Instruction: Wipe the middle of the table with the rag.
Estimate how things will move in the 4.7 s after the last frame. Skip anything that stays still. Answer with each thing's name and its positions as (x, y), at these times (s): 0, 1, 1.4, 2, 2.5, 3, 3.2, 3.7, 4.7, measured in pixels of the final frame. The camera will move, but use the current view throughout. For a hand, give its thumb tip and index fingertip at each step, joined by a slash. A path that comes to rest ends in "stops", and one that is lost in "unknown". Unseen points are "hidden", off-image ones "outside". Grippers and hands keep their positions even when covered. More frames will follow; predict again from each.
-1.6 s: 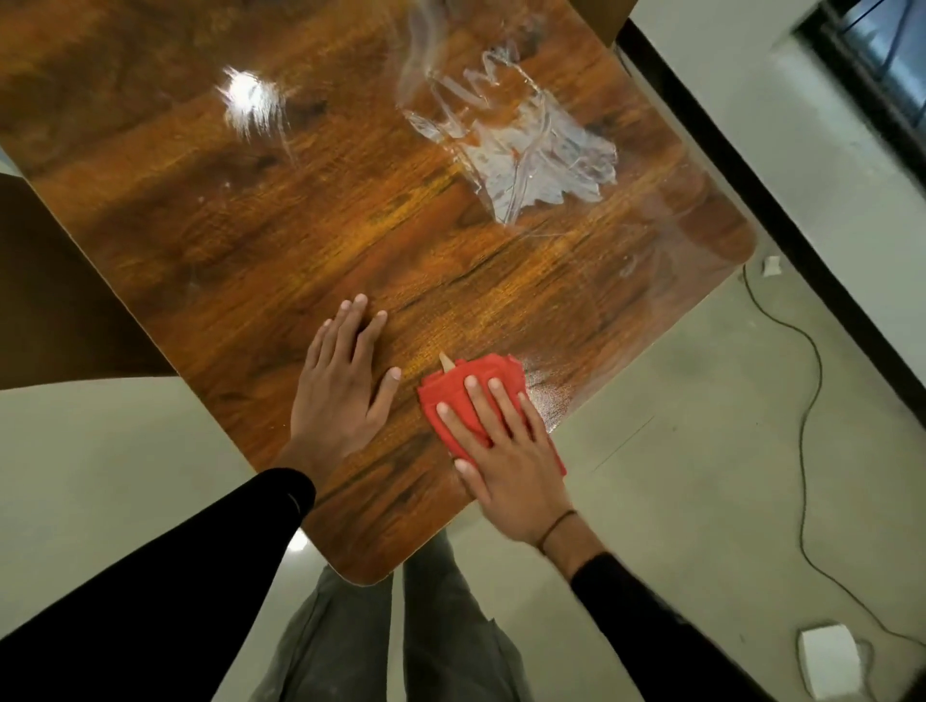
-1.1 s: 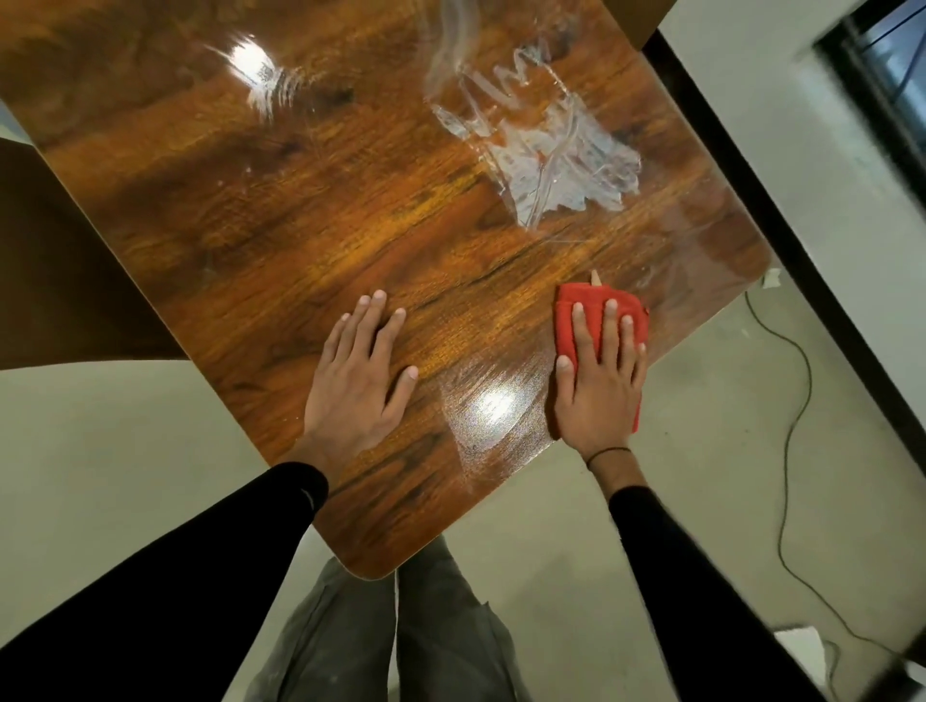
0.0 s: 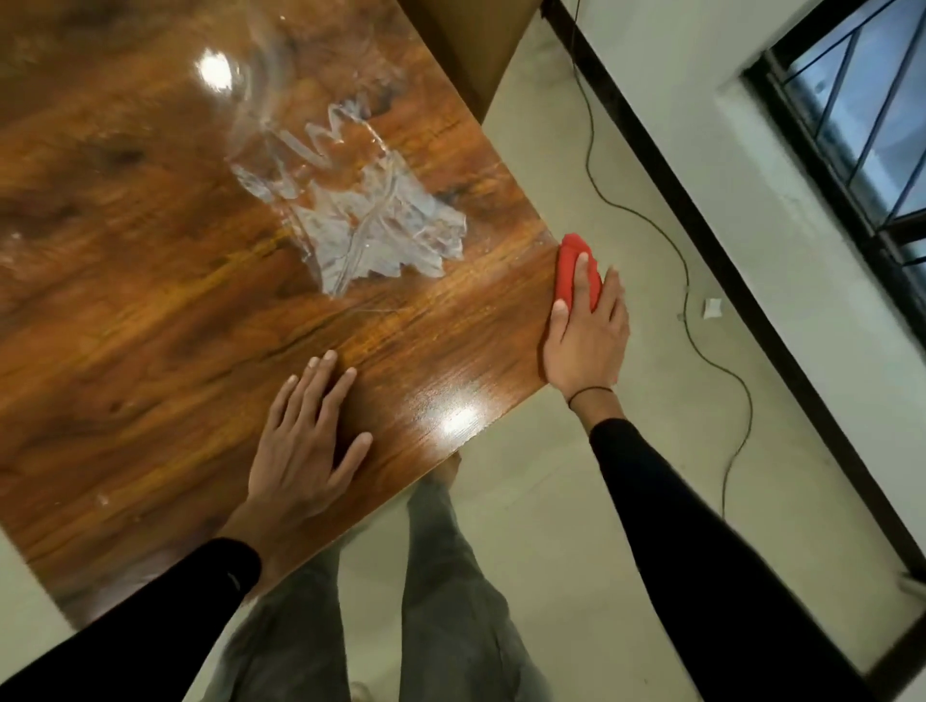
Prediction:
red rag: (577, 282) (452, 239) (473, 292) (358, 340) (321, 276) (285, 378) (224, 348) (118, 552) (241, 455)
left hand: (367, 428)/(343, 366) (371, 426)/(348, 366) (368, 420)/(337, 358) (347, 402)/(297, 350) (201, 474)/(107, 466) (143, 518)/(32, 541) (102, 538)/(26, 548) outside outside/(16, 587)
right hand: (562, 298)/(593, 258) (415, 256)/(432, 188) (443, 310)/(447, 248) (342, 370)/(307, 312) (292, 308)/(275, 239) (267, 411)/(230, 354) (205, 384)/(180, 319) (140, 599)/(51, 589) (245, 488)/(193, 459)

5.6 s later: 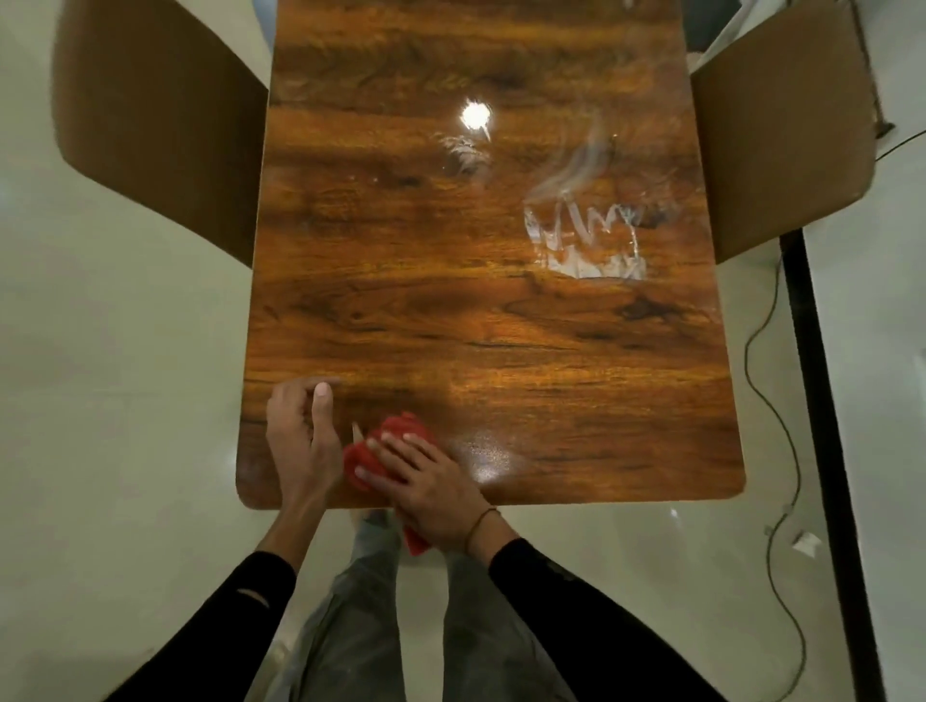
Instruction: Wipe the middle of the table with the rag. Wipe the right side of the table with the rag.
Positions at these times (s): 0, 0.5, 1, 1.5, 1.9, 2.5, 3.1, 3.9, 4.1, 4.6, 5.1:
red rag: (394, 463) (683, 501) (705, 474) (735, 420) (875, 362) (786, 316) (768, 224) (651, 395) (648, 389) (554, 227) (586, 195)
left hand: (317, 387)/(334, 387) (409, 399)/(422, 409) (449, 378)/(458, 393) (497, 378)/(504, 394) (641, 375)/(634, 393) (662, 380)/(669, 393) (711, 349)/(717, 346) (666, 469)/(647, 465) (655, 454)/(629, 457) (616, 330)/(579, 337) (603, 334)/(564, 336)
right hand: (389, 503)/(362, 462) (670, 473)/(656, 472) (716, 438)/(659, 430) (728, 389)/(681, 389) (885, 324)/(786, 347) (774, 286)/(725, 310) (754, 207)/(713, 239) (683, 433)/(625, 428) (674, 419)/(616, 419) (557, 254)/(513, 240) (579, 229)/(547, 190)

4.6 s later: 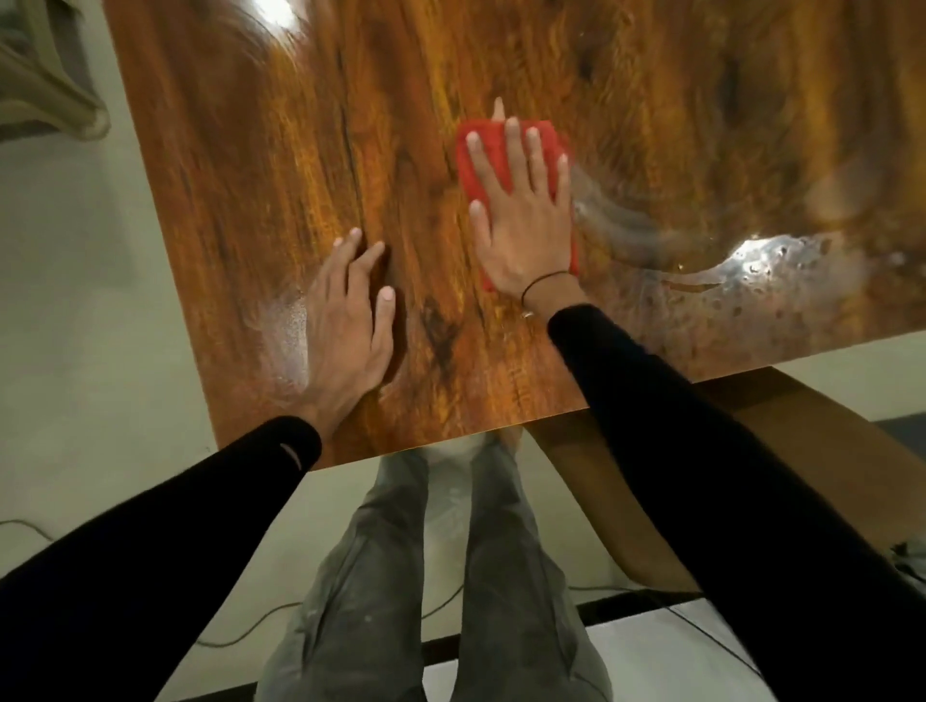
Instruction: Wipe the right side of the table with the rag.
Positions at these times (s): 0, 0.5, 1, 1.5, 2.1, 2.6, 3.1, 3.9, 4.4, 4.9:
red rag: (515, 185) (572, 222) (516, 330) (533, 269) (656, 310) (659, 258) (744, 305) (714, 293) (833, 133) (751, 237)
left hand: (382, 280)/(371, 243) (383, 276)/(369, 225) (382, 274)/(371, 223) (382, 275)/(369, 224) (387, 274)/(370, 223) (508, 307)/(501, 261) (562, 263)/(552, 217) (560, 269)/(545, 221) (564, 267)/(545, 220) (555, 246)/(532, 206)
right hand: (477, 194)/(483, 128) (522, 223)/(565, 163) (475, 346)/(481, 283) (487, 279)/(516, 217) (620, 334)/(621, 269) (612, 248)/(666, 200) (697, 317)/(718, 253) (676, 319)/(680, 258) (792, 131)/(840, 82) (712, 240)/(724, 189)

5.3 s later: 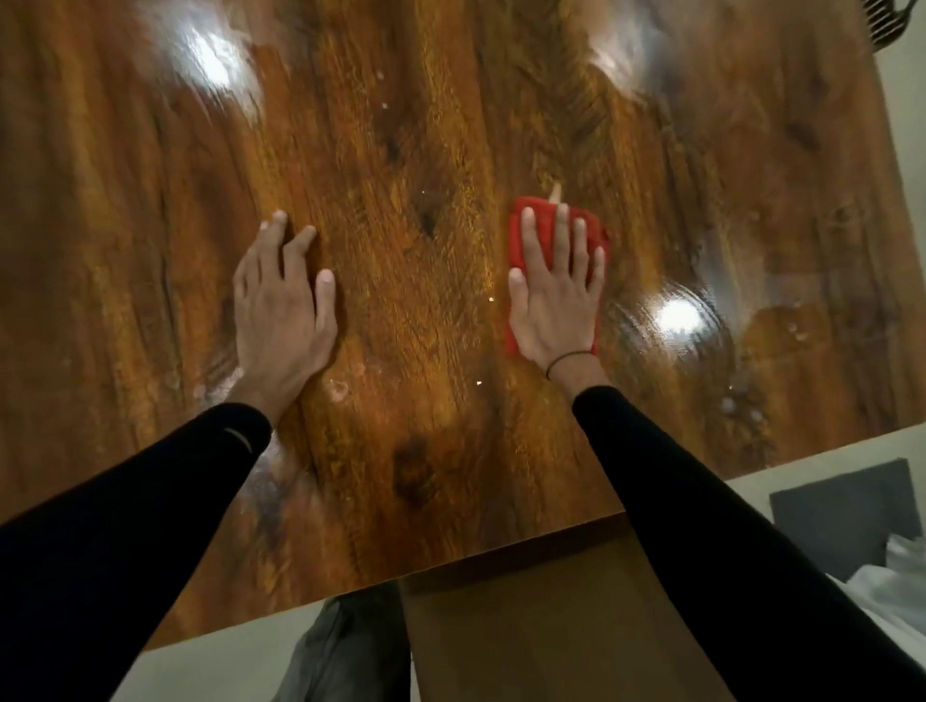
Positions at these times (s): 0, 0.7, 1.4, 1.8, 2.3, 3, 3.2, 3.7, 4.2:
red rag: (556, 261) (559, 260) (463, 223) (403, 54) (462, 267) (469, 377) (507, 329) (480, 488) (615, 343)
left hand: (322, 263)/(303, 229) (317, 263)/(295, 229) (323, 267)/(296, 226) (324, 262)/(297, 225) (321, 258)/(284, 219) (318, 260)/(292, 226) (320, 289)/(301, 254) (377, 408)/(360, 367) (386, 414)/(364, 372)
right hand: (515, 262)/(537, 207) (521, 266)/(536, 212) (439, 251)/(414, 194) (358, 58)/outside (444, 302)/(415, 249) (446, 405)/(426, 348) (487, 342)/(473, 291) (472, 515)/(439, 469) (580, 353)/(591, 295)

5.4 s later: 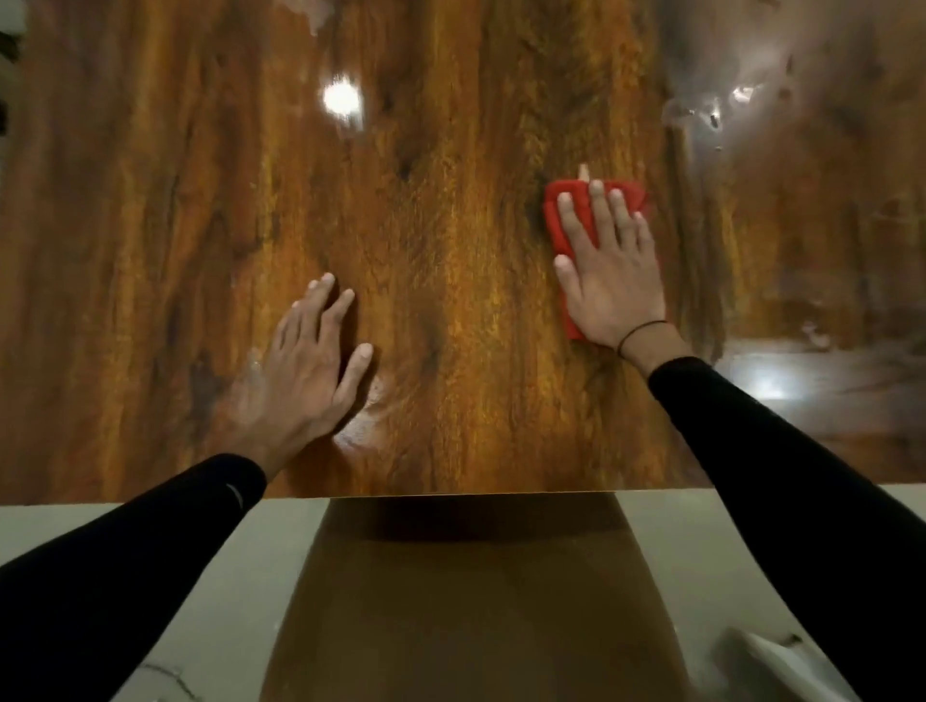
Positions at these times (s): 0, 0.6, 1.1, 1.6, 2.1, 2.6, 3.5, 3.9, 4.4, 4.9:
red rag: (596, 243) (800, 393) (710, 352) outside (909, 354) outside (809, 58) (854, 74) (744, 114) outside
left hand: (367, 340)/(343, 287) (619, 317)/(598, 275) (619, 318)/(595, 278) (629, 321)/(595, 277) (801, 268)/(768, 224) (796, 229)/(765, 189) (791, 239)/(746, 190) (791, 241)/(745, 196) (785, 246)/(740, 205) (784, 244)/(739, 203)
right hand: (558, 248)/(573, 188) (760, 406)/(756, 342) (668, 370)/(682, 301) outside (880, 386)/(864, 325) (911, 219)/(922, 163) (782, 83)/(759, 29) (845, 103)/(801, 67) (757, 150)/(704, 135) outside

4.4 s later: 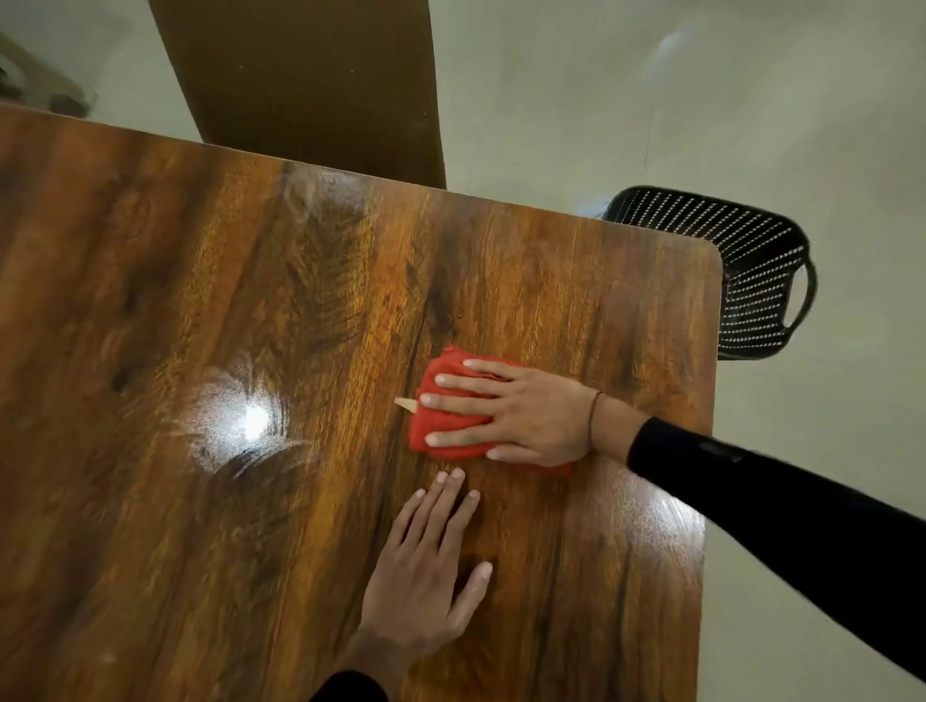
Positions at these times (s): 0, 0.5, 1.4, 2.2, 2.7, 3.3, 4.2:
red rag: (472, 408) (486, 238) (677, 340) (663, 552) (649, 672) outside (681, 652)
left hand: (484, 554)/(466, 487) (484, 551)/(466, 484) (482, 550)/(465, 485) (487, 552)/(469, 489) (487, 572)/(472, 513) outside outside
right hand: (475, 449)/(424, 422) (455, 240)/(456, 188) (650, 329)/(705, 301) (633, 550)/(680, 507) (627, 674)/(681, 633) outside (678, 667)/(679, 599)

